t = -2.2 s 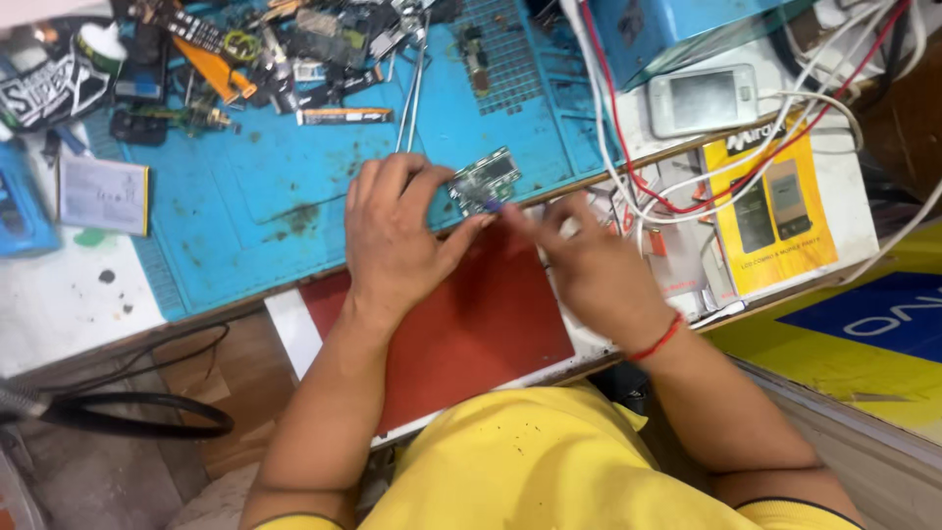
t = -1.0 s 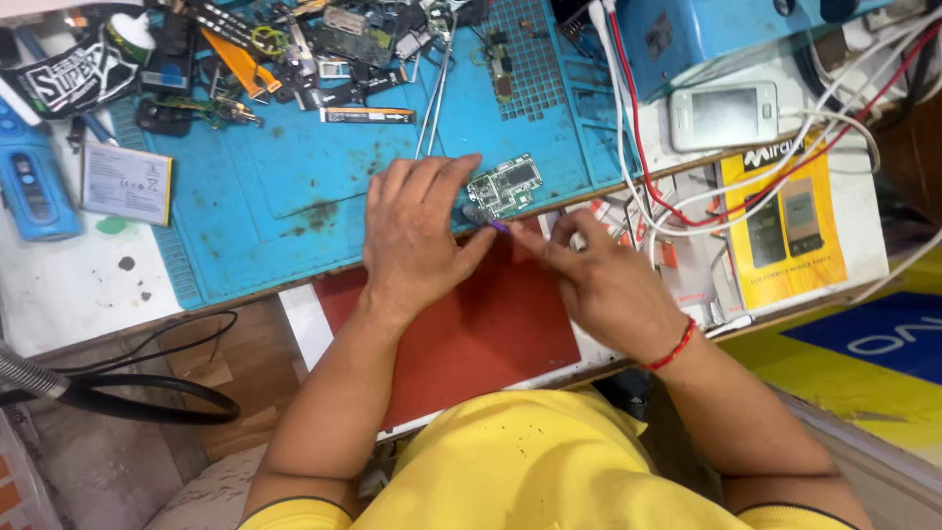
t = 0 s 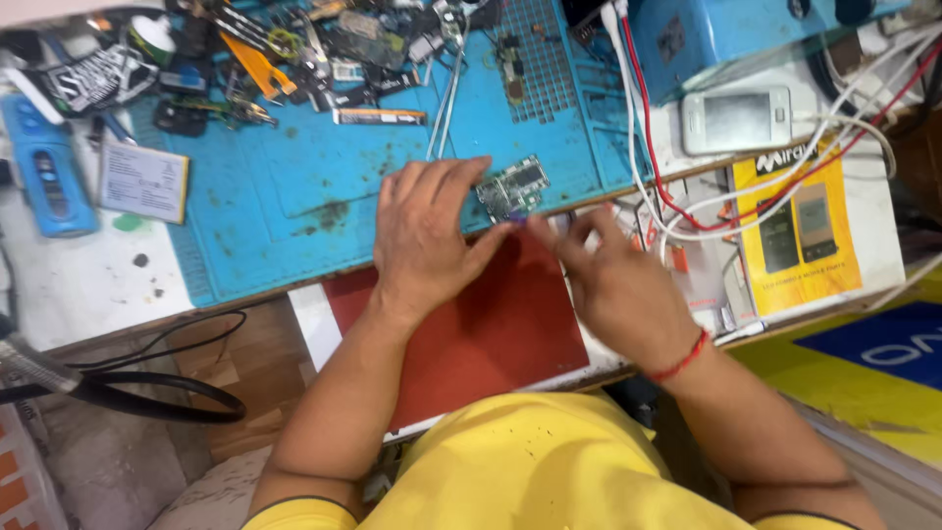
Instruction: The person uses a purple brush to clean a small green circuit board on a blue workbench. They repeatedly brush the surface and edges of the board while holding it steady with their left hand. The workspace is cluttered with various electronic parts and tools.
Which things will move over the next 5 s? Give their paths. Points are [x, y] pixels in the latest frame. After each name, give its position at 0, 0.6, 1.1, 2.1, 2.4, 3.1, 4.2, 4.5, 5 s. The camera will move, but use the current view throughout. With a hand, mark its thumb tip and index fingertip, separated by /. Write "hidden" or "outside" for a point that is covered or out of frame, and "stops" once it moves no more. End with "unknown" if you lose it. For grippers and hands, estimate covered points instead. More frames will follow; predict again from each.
purple brush: [518, 219] [505, 194] [562, 183] [521, 214] [524, 224] [544, 225] [535, 216] [521, 232] [538, 209]
right hand: [576, 270]/[536, 225] [549, 246]/[523, 201] [594, 238]/[568, 185] [570, 259]/[531, 217] [583, 265]/[541, 226] [602, 271]/[564, 228] [586, 263]/[544, 219] [574, 283]/[538, 237] [586, 256]/[554, 215]

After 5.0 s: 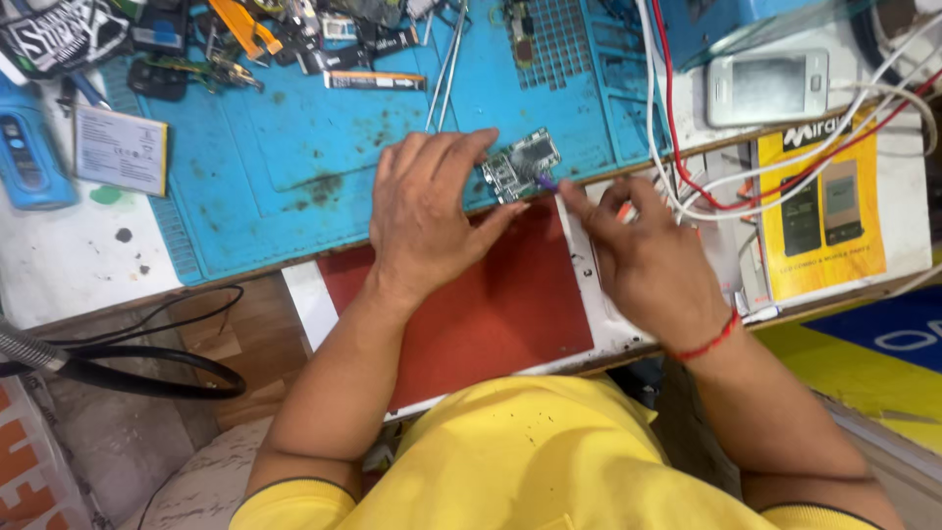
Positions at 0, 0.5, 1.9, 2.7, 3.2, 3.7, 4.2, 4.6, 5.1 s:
purple brush: [548, 183] [567, 171] [529, 188] [559, 153] [559, 164] [572, 150] [555, 178] [520, 214] [519, 208]
right hand: [597, 234]/[565, 190] [612, 222]/[581, 174] [584, 234]/[547, 191] [603, 206]/[572, 152] [604, 214]/[573, 166] [615, 200]/[583, 151] [601, 223]/[567, 176] [582, 264]/[538, 219] [582, 258]/[539, 210]

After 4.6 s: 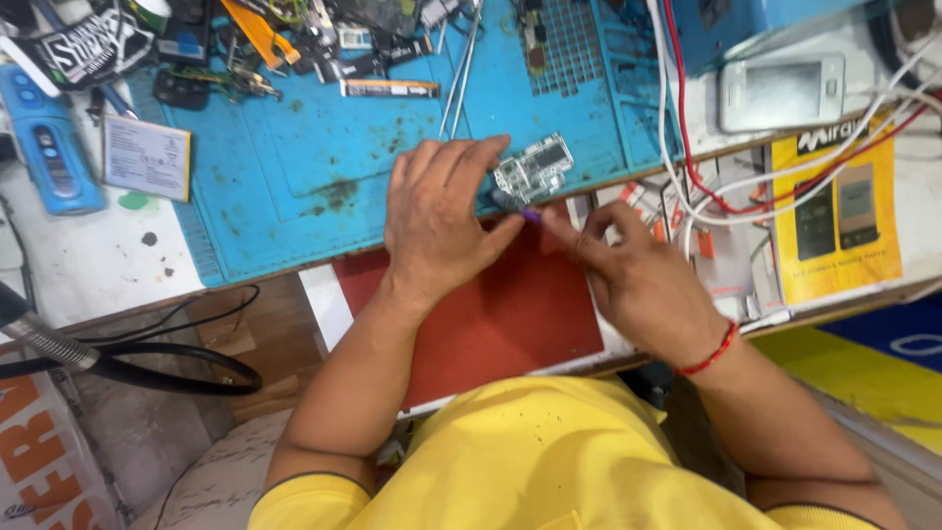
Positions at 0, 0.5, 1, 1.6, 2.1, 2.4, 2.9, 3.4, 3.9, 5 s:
purple brush: [531, 215] [530, 208] [527, 208] [572, 165] [574, 154] [540, 210] [548, 202] [556, 206] [563, 218] [540, 203]
right hand: [593, 265]/[549, 220] [593, 260]/[551, 211] [587, 258]/[544, 213] [613, 226]/[585, 168] [613, 212]/[587, 162] [605, 256]/[556, 207] [599, 254]/[560, 206] [609, 252]/[570, 205] [610, 270]/[577, 225] [598, 257]/[554, 208]

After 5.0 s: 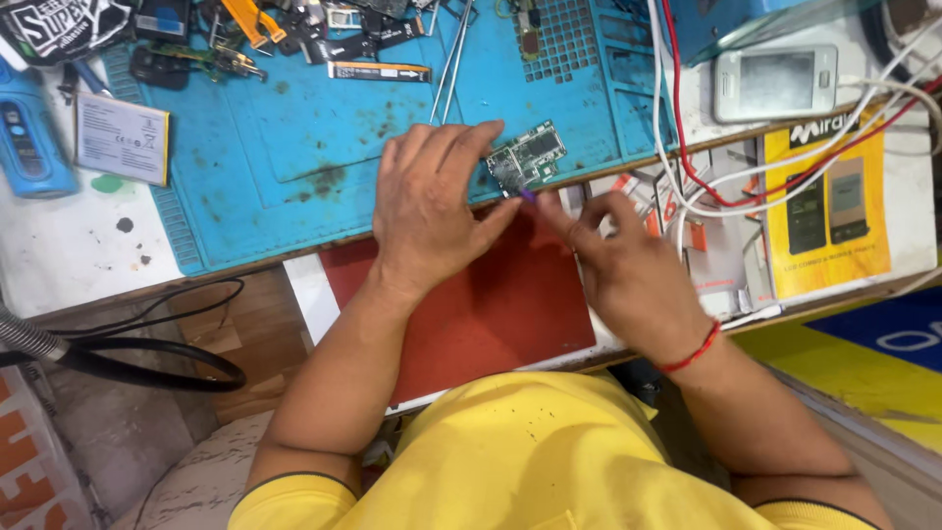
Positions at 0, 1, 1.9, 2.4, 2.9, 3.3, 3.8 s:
purple brush: [528, 196] [521, 203] [569, 149] [573, 145] [566, 152] [544, 198] [535, 198]
right hand: [587, 250]/[543, 200] [581, 256]/[536, 208] [609, 206]/[579, 156] [616, 200]/[583, 151] [609, 206]/[576, 154] [605, 255]/[561, 204] [593, 252]/[552, 206]

